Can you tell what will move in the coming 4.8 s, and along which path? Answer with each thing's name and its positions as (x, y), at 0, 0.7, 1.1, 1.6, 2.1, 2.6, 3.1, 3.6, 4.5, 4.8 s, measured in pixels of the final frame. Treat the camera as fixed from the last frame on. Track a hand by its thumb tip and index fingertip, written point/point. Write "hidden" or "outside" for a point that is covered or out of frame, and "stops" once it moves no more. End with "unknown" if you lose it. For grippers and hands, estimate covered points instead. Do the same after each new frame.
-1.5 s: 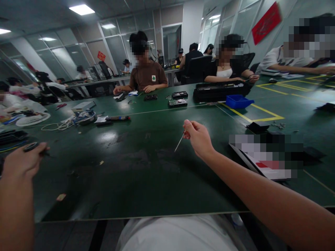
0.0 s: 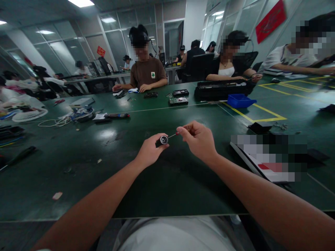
right hand: (178, 128)/(181, 133) (182, 127)/(180, 127) (188, 120)/(185, 125) (182, 125)/(180, 129) (182, 126)/(181, 129) (182, 126)/(180, 130) (179, 128)/(179, 131) (182, 129)/(178, 129) (189, 120)/(186, 126) (188, 120)/(186, 126)

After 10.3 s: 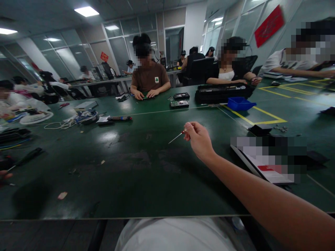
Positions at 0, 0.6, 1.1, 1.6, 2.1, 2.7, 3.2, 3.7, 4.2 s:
black cylindrical part with silver rim: hidden (67, 136) (149, 132) (162, 141) (163, 141) (165, 142) (163, 141) (167, 144) hidden
right hand: (186, 123)/(184, 130) (187, 123)/(184, 129) (188, 122)/(186, 128) (187, 123)/(183, 126) (182, 127)/(180, 131) (185, 128)/(181, 129) (189, 123)/(187, 128) (193, 121)/(190, 124) (193, 120)/(189, 123)

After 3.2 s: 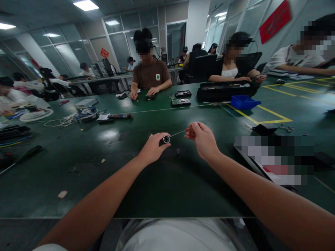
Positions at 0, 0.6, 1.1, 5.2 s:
left hand: (170, 144)/(171, 137) (174, 148)/(174, 141) (183, 153)/(183, 152) unknown

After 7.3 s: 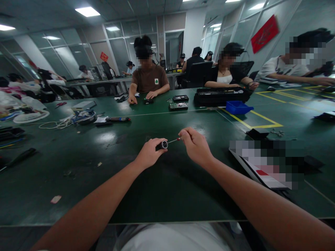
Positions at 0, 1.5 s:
black cylindrical part with silver rim: (163, 145) (162, 161)
left hand: (166, 149)/(167, 140) (166, 166)/(169, 161)
right hand: (183, 132)/(180, 136) (191, 125)/(187, 129)

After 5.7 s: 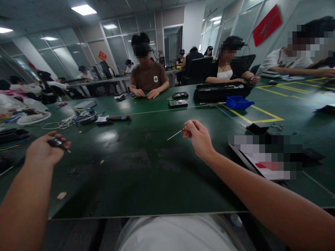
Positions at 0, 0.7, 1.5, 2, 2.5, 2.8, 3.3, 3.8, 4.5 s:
black cylindrical part with silver rim: (58, 144) (162, 137) (162, 141) stops
left hand: (59, 140)/(56, 136) (162, 137)/(165, 129) (168, 146)/(168, 138) stops
right hand: (188, 121)/(185, 126) (191, 119)/(188, 126) (182, 126)/(180, 129) (180, 127)/(179, 130) (182, 126)/(178, 132) (182, 126)/(180, 128) (186, 122)/(183, 127) (179, 126)/(180, 132) (182, 127)/(179, 131)

